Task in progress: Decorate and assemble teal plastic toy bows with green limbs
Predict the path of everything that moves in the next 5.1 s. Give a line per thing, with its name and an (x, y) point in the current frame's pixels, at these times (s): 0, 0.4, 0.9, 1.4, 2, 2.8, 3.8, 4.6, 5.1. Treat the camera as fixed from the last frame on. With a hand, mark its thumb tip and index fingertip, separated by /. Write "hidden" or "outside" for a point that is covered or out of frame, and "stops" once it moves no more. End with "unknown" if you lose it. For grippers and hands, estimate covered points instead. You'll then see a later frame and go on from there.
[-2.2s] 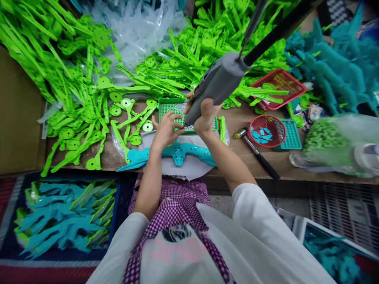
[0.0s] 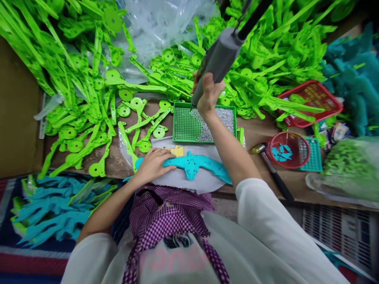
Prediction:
gray electric screwdriver: (216, 63) (213, 70) (299, 76) (277, 162) (263, 157) (286, 123) (202, 74) (311, 173) (272, 163)
left hand: (176, 167)/(175, 157) (176, 166)/(176, 158) (176, 165)/(175, 157) (176, 164)/(175, 157) (176, 164)/(175, 156) (176, 165)/(175, 158) (175, 166)/(175, 158) (193, 169)/(196, 157) (210, 169)/(215, 160)
right hand: (207, 75)/(193, 87) (205, 82)/(193, 88) (285, 96)/(244, 87) (265, 179)/(234, 153) (256, 173)/(228, 152) (257, 130)/(231, 120) (194, 86)/(183, 86) (303, 192)/(253, 157) (271, 177)/(233, 153)

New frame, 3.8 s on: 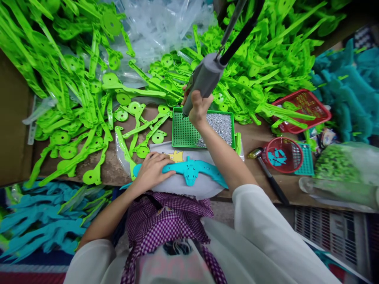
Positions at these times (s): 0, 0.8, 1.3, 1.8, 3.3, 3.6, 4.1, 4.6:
gray electric screwdriver: (203, 81) (313, 183) (272, 171) hidden (232, 118) (251, 106) (266, 95) (290, 98)
teal toy bow with green limbs: (190, 170) (198, 174) (195, 174) (196, 174) (192, 167) (192, 168) (194, 168) (198, 169)
left hand: (175, 172)/(174, 163) (193, 175)/(196, 162) (210, 175)/(214, 165) (209, 174)/(214, 165) (153, 178)/(155, 169) (153, 177)/(155, 169) (180, 168)/(189, 162) (185, 115)/(195, 116)
right hand: (195, 92)/(184, 92) (306, 202)/(255, 165) (273, 186)/(233, 159) unknown

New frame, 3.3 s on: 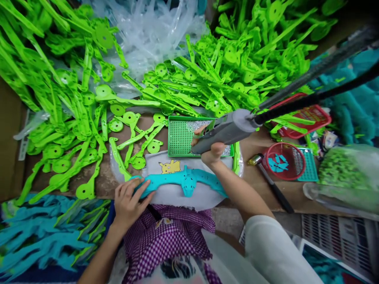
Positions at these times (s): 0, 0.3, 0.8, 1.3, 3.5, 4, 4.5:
gray electric screwdriver: (226, 131) (246, 117) (259, 107) (283, 110) (322, 219) (303, 213) hidden
left hand: (149, 190)/(151, 181) (149, 189)/(151, 181) (176, 181)/(185, 174) (181, 124)/(191, 124) (260, 201)/(253, 202) (256, 200)/(253, 204) (220, 225)/(217, 214)
right hand: (220, 146)/(197, 131) (236, 128)/(214, 118) (249, 123)/(227, 106) (268, 127)/(238, 107) (297, 223)/(267, 186) (261, 202)/(259, 188) unknown

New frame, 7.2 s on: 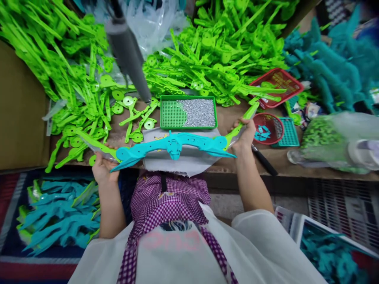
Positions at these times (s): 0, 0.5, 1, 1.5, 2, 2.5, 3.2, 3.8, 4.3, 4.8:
teal toy bow with green limbs: (174, 144) (179, 140) (182, 138) (182, 141) (186, 146) (185, 147) (184, 140) (180, 154) stops
left hand: (97, 147)/(106, 145) (228, 153)/(224, 154) (234, 146)/(227, 146) (234, 149)/(229, 147) (165, 153)/(163, 141) (164, 149)/(163, 143) (158, 146)/(155, 140) (163, 155)/(159, 155) stops
right hand: (245, 114)/(242, 121) (262, 107)/(250, 118) (272, 112)/(259, 121) (306, 121)/(272, 128) (278, 139)/(257, 143) (210, 147)/(205, 141) (224, 114)/(216, 109) (295, 102)/(287, 103) (261, 106)/(261, 102) unknown

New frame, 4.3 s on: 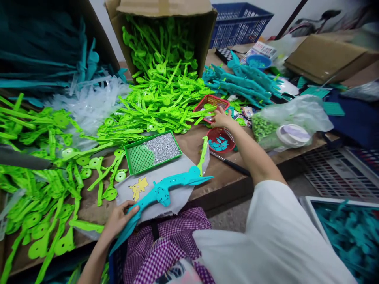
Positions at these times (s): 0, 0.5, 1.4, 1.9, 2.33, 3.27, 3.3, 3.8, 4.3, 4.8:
teal toy bow with green limbs: (161, 192) (161, 192) (161, 191) (160, 189) (159, 187) (135, 208) (135, 204) (145, 212) (148, 210) (148, 210)
small black-handled mallet: (227, 162) (227, 162) (227, 162) (227, 162) (226, 163) (216, 185) (215, 187) (203, 197) (206, 193) (208, 188)
left hand: (139, 206)/(138, 206) (139, 206)/(138, 206) (140, 206)/(137, 206) (139, 206)/(137, 205) (153, 199)/(151, 187) (125, 222)/(128, 213) (124, 221)/(128, 211) (135, 231)/(150, 213) (140, 230)/(154, 209) (140, 229)/(154, 208)

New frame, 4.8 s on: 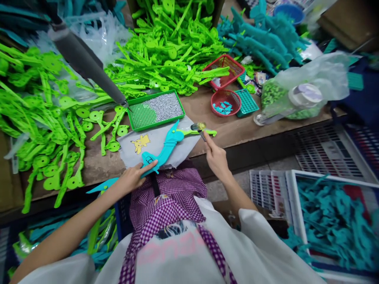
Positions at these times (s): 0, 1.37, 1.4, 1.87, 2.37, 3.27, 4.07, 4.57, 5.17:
teal toy bow with green limbs: (149, 162) (151, 156) (150, 156) (148, 152) (144, 152) (150, 153) (142, 155) stops
small black-handled mallet: (208, 143) hidden hidden (226, 132) (219, 136) (220, 140) stops
left hand: (142, 176)/(155, 161) (143, 170)/(156, 156) (143, 170)/(155, 156) (133, 164)/(147, 146) (136, 163)/(144, 144) (147, 161)/(163, 146) (189, 122)/(187, 120) (187, 123)/(189, 118) (186, 123)/(187, 116)

